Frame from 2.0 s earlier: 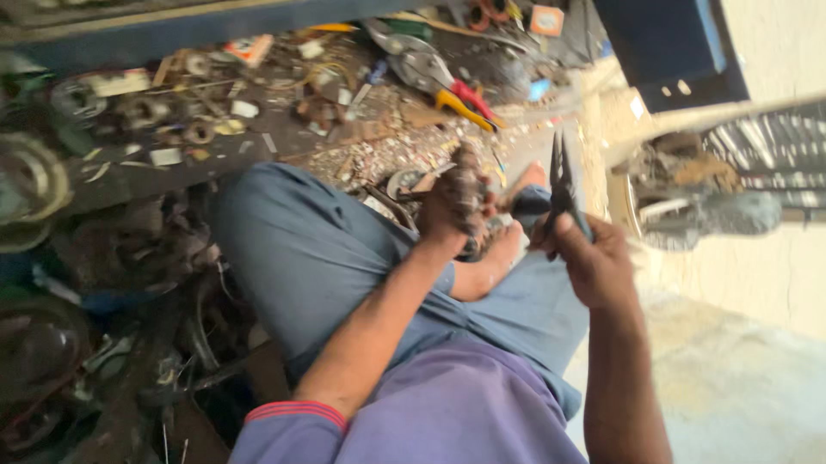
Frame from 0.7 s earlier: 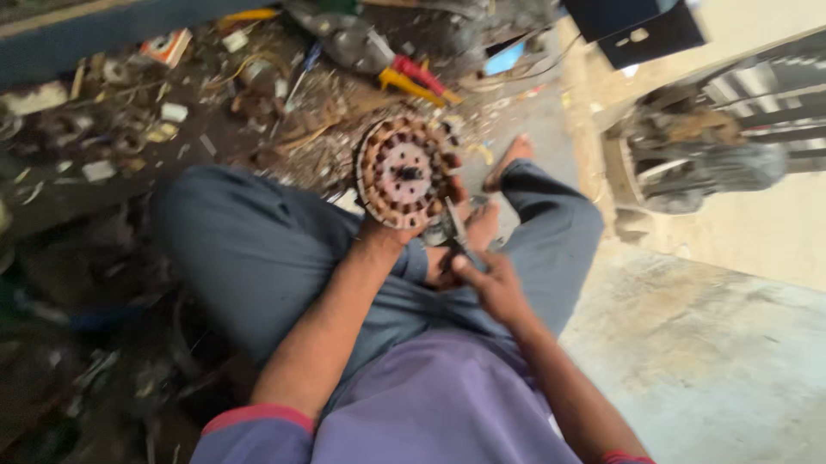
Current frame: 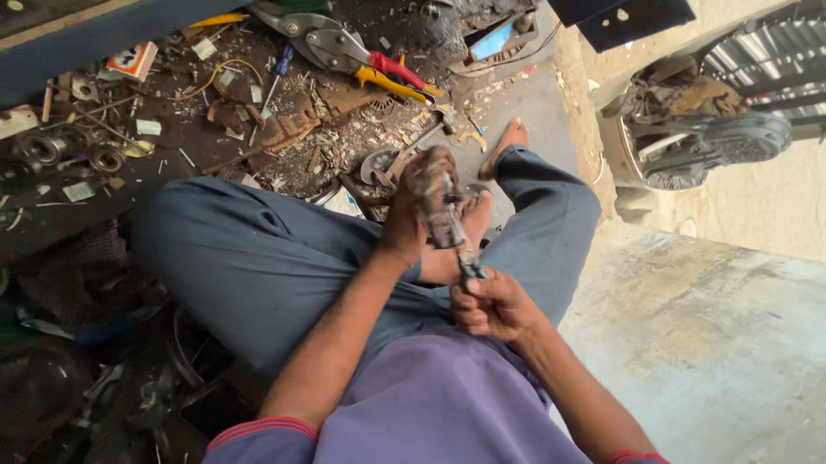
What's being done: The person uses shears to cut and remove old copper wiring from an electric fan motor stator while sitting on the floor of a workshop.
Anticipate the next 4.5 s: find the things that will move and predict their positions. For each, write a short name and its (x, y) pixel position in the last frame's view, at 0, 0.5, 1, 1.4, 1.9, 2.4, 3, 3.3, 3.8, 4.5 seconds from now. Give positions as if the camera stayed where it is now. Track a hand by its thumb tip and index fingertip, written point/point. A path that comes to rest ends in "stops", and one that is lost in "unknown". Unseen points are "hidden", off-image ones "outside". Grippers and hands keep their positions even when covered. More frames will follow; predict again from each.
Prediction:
round fan motor stator with copper windings: (438, 197) (457, 188) (455, 222) (465, 208) (464, 196) (419, 178) (418, 175) (412, 165) (429, 177) (500, 264)
long-nose pliers with dark teal handles: (467, 264) (502, 222) (370, 136) (292, 68) (278, 57) (497, 217) (470, 256) (445, 251) (464, 262) (496, 200)
left hand: (431, 177)/(442, 158) (445, 177)/(416, 139) (460, 170)/(447, 151) (461, 170)/(448, 155) (451, 165)/(450, 156) (394, 150)/(431, 144) (387, 151)/(433, 136) (382, 151)/(413, 132) (403, 155)/(433, 143) (417, 209)/(396, 150)
right hand: (473, 279)/(475, 298) (499, 235)/(506, 236) (392, 157)/(404, 155) (315, 96)/(326, 88) (314, 58)/(326, 52) (494, 245)/(485, 245) (479, 276)/(472, 289) (462, 264)/(449, 286) (481, 283)/(476, 302) (527, 204)/(483, 214)

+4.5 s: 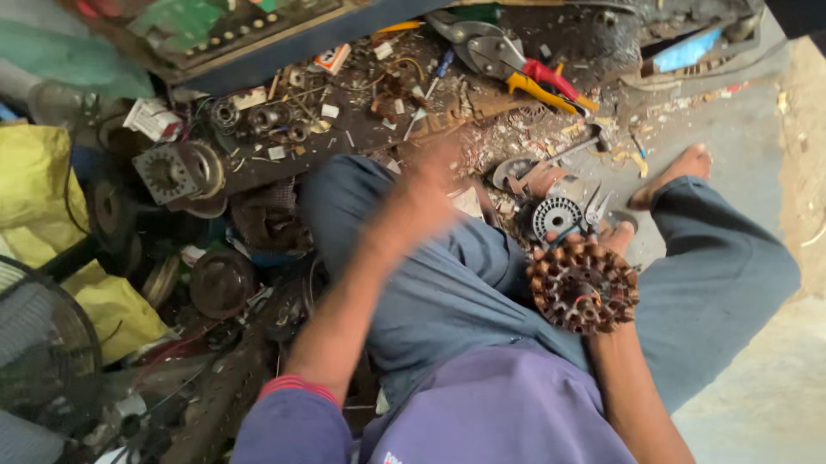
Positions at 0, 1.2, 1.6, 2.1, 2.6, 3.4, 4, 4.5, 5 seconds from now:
round fan motor stator with copper windings: (582, 285) (579, 273) (579, 270) (578, 272) (578, 271) (569, 273) (573, 263) (524, 185) (517, 173)
long-nose pliers with dark teal handles: (592, 215) (590, 206) (590, 205) (591, 206) (589, 207) (601, 210) (611, 213) (572, 290) (537, 266)
left hand: (484, 204)/(476, 145) (391, 70)/(378, 62) (405, 86)/(397, 71) (385, 59)/(385, 61) (390, 70)/(382, 67) (342, 72)/(344, 52) (582, 232)/(599, 205) (503, 156)/(545, 151) (494, 144)/(533, 133)
right hand: (630, 225)/(575, 228) (630, 222)/(568, 225) (629, 219)/(557, 227) (630, 224)/(570, 228) (627, 225)/(573, 228) (614, 221)/(550, 228) (626, 225)/(572, 211) (565, 314)/(558, 304) (528, 288)/(512, 295)

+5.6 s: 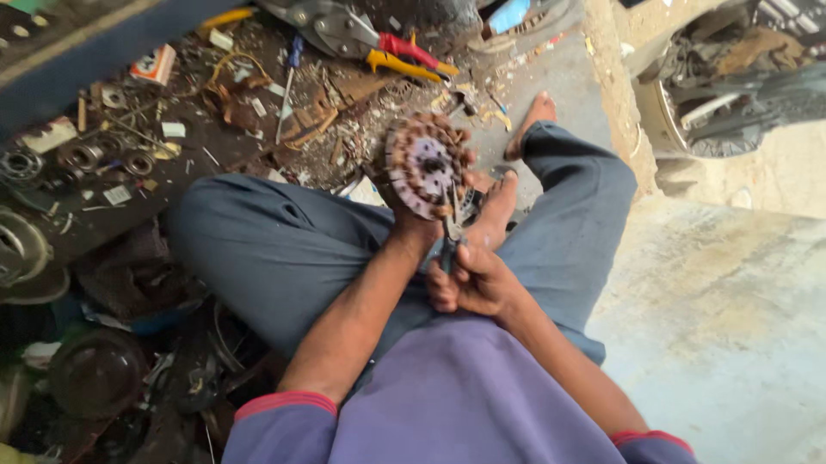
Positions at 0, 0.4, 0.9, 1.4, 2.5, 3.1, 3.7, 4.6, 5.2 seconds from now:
round fan motor stator with copper windings: (426, 165) (449, 134) (450, 175) (465, 187) (416, 154) (410, 150) (437, 164) (477, 198) (475, 169)
long-nose pliers with dark teal handles: (450, 238) (481, 203) (444, 151) (235, 81) (474, 236) (474, 225) (472, 233) (382, 127) (270, 63)
left hand: (411, 138)/(443, 121) (414, 126)/(420, 113) (438, 144)/(438, 146) (453, 137)/(446, 139) (389, 133)/(433, 119) (387, 134)/(427, 118) (430, 149)/(465, 142) (474, 147)/(467, 144) (456, 132)/(456, 134)
right hand: (469, 248)/(467, 275) (491, 217)/(494, 200) (446, 177)/(471, 181) (273, 78)/(283, 64) (481, 263)/(481, 274) (468, 246)/(466, 250) (489, 248)/(475, 274) (401, 149)/(423, 142) (304, 57)/(311, 52)

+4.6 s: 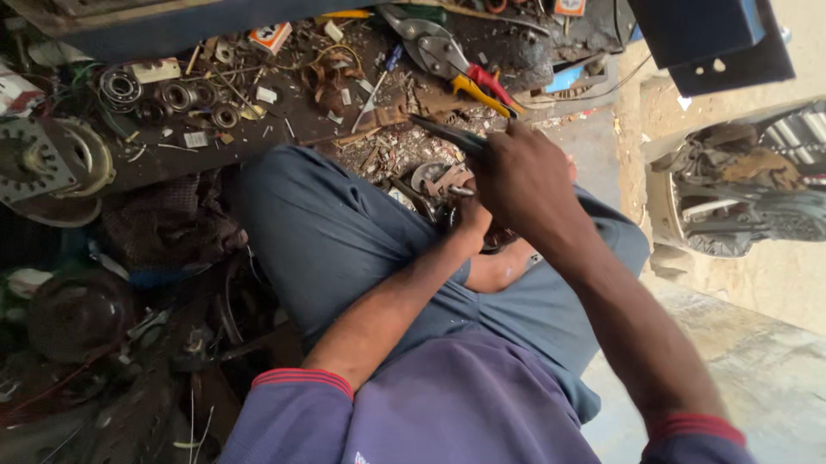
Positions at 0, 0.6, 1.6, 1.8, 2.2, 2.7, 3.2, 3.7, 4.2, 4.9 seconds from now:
round fan motor stator with copper windings: (497, 226) (510, 198) (508, 180) (519, 190) (565, 260) (534, 258) (534, 259) (530, 257) (533, 258) (543, 258)
long-nose pliers with dark teal handles: (458, 137) (368, 49) (555, 101) (581, 201) (553, 211) (543, 212) (543, 211) (539, 210) (542, 211) (556, 213)
small ring-shaped copper coil: hidden hidden hidden hidden hidden hidden hidden (405, 55) (411, 50) (420, 41)
clump of cut copper windings: (329, 81) (329, 81) (329, 81) (329, 81) (329, 81) (369, 60) hidden hidden hidden (344, 55)
left hand: (506, 178)/(499, 173) (502, 159)/(499, 161) (493, 163)/(492, 156) (508, 174)/(503, 160) (567, 304)/(582, 222) (371, 53)/(379, 42) (389, 39)/(381, 36) (402, 65)/(387, 47) (407, 34)/(393, 39) (339, 56)/(333, 38)
right hand: (472, 161)/(493, 160) (404, 53)/(410, 50) (548, 132)/(546, 131) (564, 208)/(546, 199) (540, 238)/(530, 212) (551, 225)/(523, 217) (551, 227)/(523, 221) (546, 228)/(519, 220) (550, 226)/(524, 221) (554, 227)/(530, 219)

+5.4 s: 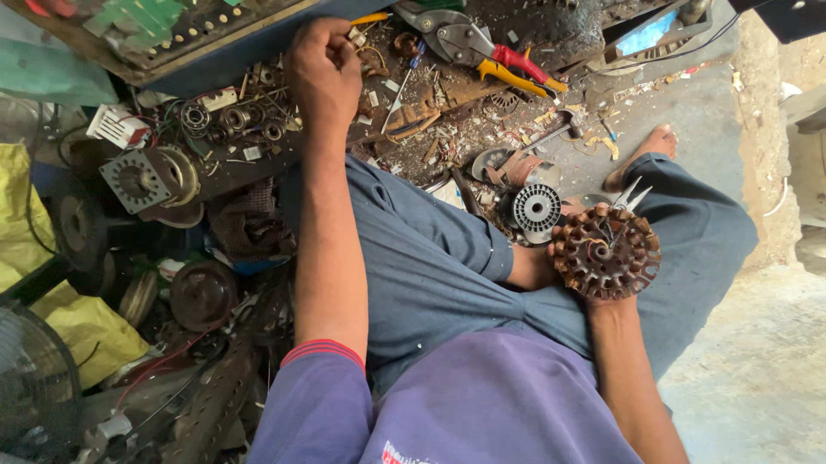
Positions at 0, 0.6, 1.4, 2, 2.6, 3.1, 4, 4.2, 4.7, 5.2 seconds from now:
round fan motor stator with copper windings: (605, 253) (604, 252) (606, 247) (589, 244) (516, 164) (516, 162) (505, 162) (515, 175) (534, 166) (558, 212)
long-nose pliers with dark teal handles: (623, 204) (621, 201) (625, 197) (615, 189) (587, 246) (529, 266) (524, 249) (520, 276) (554, 244) (473, 119)
clump of cut copper windings: (365, 64) (366, 56) (359, 55) (355, 79) stops
left hand: (349, 42)/(345, 25) (369, 70)/(364, 61) (343, 79)/(330, 65) (575, 257)/(579, 170) (496, 138)/(540, 128) (494, 136)/(532, 123) (480, 136)/(511, 120) (496, 146)/(540, 133) (525, 146)/(511, 115) (573, 174)/(561, 152)
right hand: (627, 221)/(602, 209) (625, 220)/(599, 207) (629, 221)/(599, 206) (611, 218)/(583, 201) (570, 267)/(564, 255) (530, 301)/(514, 313) (530, 265)/(516, 285) (548, 271)/(542, 319) (544, 257)/(548, 260) (490, 153)/(503, 148)

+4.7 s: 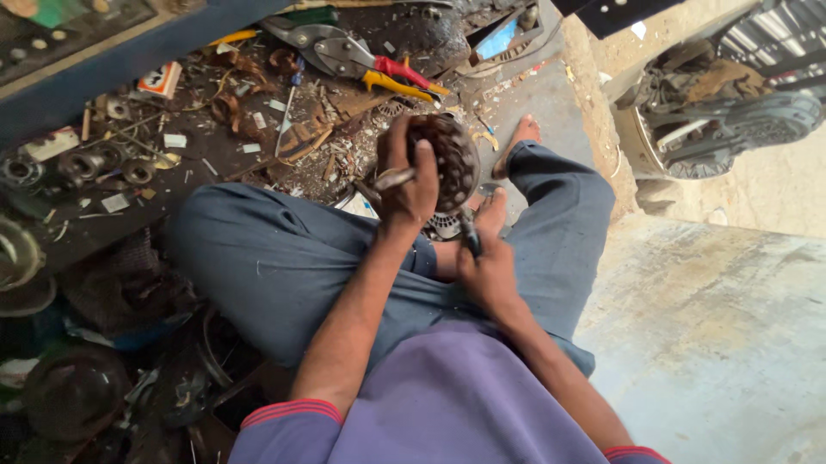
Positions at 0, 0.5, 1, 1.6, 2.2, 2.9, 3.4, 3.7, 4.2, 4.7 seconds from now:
round fan motor stator with copper windings: (440, 161) (464, 203) (466, 200) (465, 195) (464, 183) (407, 152) (401, 148) (399, 156) (435, 161) (446, 180)
long-nose pliers with dark teal handles: (469, 232) (377, 122) (265, 83) (275, 82) (291, 63) (469, 241) (443, 239) (443, 224) (469, 229) (437, 134)
left hand: (428, 144)/(409, 115) (470, 166)/(455, 147) (469, 157)/(460, 146) (466, 153)/(454, 138) (455, 143)/(456, 140) (380, 133)/(415, 118) (375, 129)/(408, 118) (375, 140)/(413, 128) (411, 130)/(417, 110) (440, 146)/(438, 137)
right hand: (462, 245)/(466, 248) (400, 154)/(411, 147) (294, 92)/(300, 55) (301, 97)/(285, 66) (320, 64)/(333, 52) (474, 263)/(467, 273) (448, 248)/(440, 268) (458, 239)/(448, 262) (459, 241)/(464, 258) (444, 161)/(461, 155)

